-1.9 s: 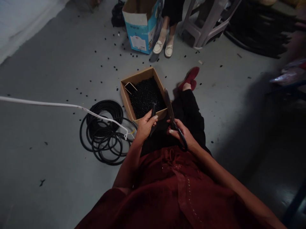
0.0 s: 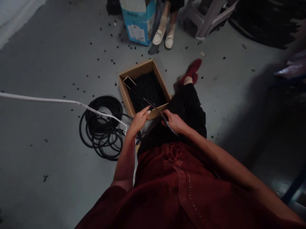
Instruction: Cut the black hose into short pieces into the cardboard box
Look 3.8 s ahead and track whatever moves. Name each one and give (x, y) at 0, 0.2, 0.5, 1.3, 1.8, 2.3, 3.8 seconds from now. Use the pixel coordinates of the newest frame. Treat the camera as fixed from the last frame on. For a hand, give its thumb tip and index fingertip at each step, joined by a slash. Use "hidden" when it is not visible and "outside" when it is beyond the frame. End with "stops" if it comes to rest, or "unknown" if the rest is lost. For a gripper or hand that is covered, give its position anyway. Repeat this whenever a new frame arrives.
black-handled scissors: (162, 115) (161, 114) (160, 113) (159, 108) (170, 116) (170, 123) (157, 109)
right hand: (163, 122)/(161, 116) (162, 118)/(161, 115) (161, 116)/(162, 113) (161, 112)/(162, 110) (168, 122)/(169, 116) (166, 131)/(168, 122) (158, 112)/(160, 110)

